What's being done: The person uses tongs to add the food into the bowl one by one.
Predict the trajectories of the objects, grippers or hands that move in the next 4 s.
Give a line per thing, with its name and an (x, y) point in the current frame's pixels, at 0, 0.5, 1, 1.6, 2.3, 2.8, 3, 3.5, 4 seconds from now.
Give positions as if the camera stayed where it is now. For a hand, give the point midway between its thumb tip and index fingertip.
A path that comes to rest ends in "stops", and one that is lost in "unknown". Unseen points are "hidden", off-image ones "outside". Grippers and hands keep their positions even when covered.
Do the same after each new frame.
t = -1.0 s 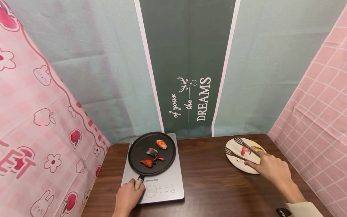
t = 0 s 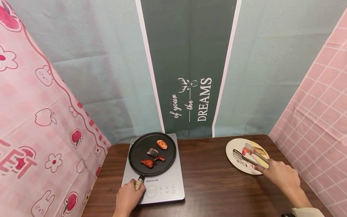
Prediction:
red shrimp: (247, 151) (247, 151) (247, 151) (245, 151) (244, 151) (243, 152) (243, 151) (241, 148) (240, 145)
right hand: (268, 166) (269, 168) (272, 169) (272, 169) (272, 170) (273, 171) (273, 171) (272, 169) (271, 165)

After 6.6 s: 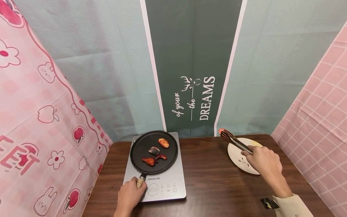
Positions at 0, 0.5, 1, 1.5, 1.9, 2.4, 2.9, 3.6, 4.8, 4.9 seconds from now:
metal tongs: (237, 142) (232, 141) (225, 140) (218, 139) (214, 138) (211, 136) (205, 137) (192, 137) (176, 139) (174, 140)
red shrimp: (222, 132) (217, 131) (210, 130) (203, 130) (199, 129) (196, 128) (190, 128) (178, 130) (162, 133) (160, 134)
right hand: (249, 153) (243, 152) (237, 150) (230, 148) (226, 147) (224, 146) (218, 146) (205, 145) (190, 149) (189, 149)

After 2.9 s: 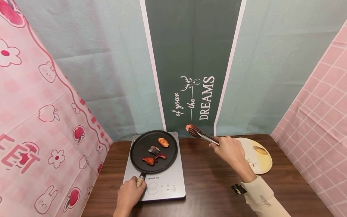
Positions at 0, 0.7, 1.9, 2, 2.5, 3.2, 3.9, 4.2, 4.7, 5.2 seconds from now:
metal tongs: (204, 136) (192, 136) (176, 139) (174, 139) (168, 141) (161, 143) (156, 145) (154, 145) (152, 147) (150, 148)
red shrimp: (189, 128) (178, 129) (162, 133) (160, 133) (154, 135) (148, 138) (143, 141) (142, 142) (140, 144) (139, 146)
right hand: (217, 145) (204, 144) (190, 148) (188, 148) (181, 148) (174, 148) (171, 152) (169, 153) (166, 154) (164, 154)

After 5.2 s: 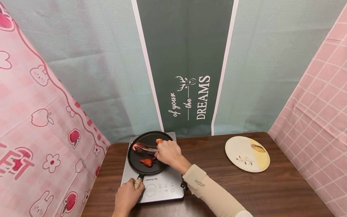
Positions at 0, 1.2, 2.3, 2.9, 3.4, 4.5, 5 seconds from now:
metal tongs: (147, 149) (148, 152) (151, 150) (157, 149) (167, 148) (192, 144) (202, 143)
right hand: (161, 155) (163, 158) (164, 160) (170, 155) (180, 153) (204, 150) (215, 150)

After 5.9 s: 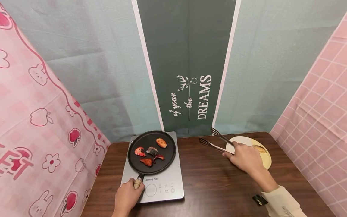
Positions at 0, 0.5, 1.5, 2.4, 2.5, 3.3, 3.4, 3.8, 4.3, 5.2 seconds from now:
metal tongs: (219, 142) (229, 143) (251, 145) (268, 151) (270, 152) (274, 155) stops
right hand: (233, 152) (244, 150) (266, 153) (285, 161) (287, 164) (292, 168) (292, 167) (290, 167) stops

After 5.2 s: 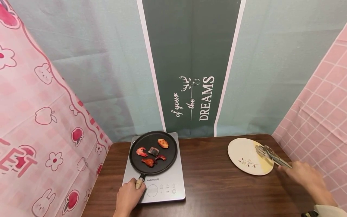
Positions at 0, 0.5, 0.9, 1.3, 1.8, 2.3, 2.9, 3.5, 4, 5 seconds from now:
metal tongs: (275, 157) (275, 158) (275, 156) (273, 154) (271, 152) (269, 151) (267, 149) (263, 148) (259, 146) (251, 144)
yellow-brown shellfish piece: (262, 150) (262, 150) (261, 148) (259, 145) (256, 143) (253, 142) (251, 140) (247, 138) (244, 137) (236, 135)
right hand: (290, 168) (290, 168) (289, 166) (287, 164) (287, 162) (284, 159) (281, 157) (277, 154) (274, 154) (265, 150)

